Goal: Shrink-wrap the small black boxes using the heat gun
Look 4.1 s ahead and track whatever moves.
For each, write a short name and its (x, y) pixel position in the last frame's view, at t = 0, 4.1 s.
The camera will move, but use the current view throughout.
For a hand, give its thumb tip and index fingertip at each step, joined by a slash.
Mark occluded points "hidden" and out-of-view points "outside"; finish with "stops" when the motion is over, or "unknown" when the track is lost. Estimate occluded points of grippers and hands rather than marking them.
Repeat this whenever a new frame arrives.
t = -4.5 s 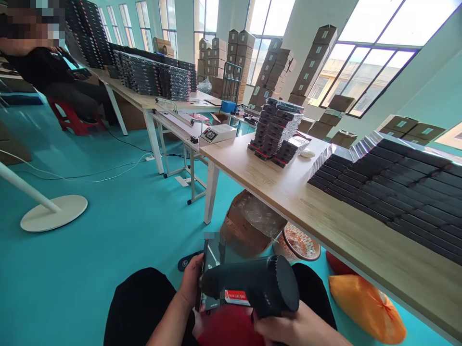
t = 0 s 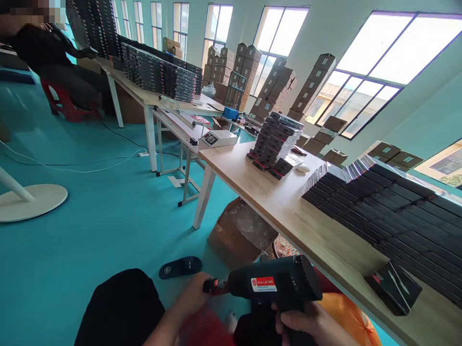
black heat gun: (276, 284) (266, 287)
small black cable box: (216, 286) (196, 285)
left hand: (213, 292)/(214, 291) (192, 261)/(195, 257)
right hand: (280, 319)/(275, 319) (273, 309)/(259, 312)

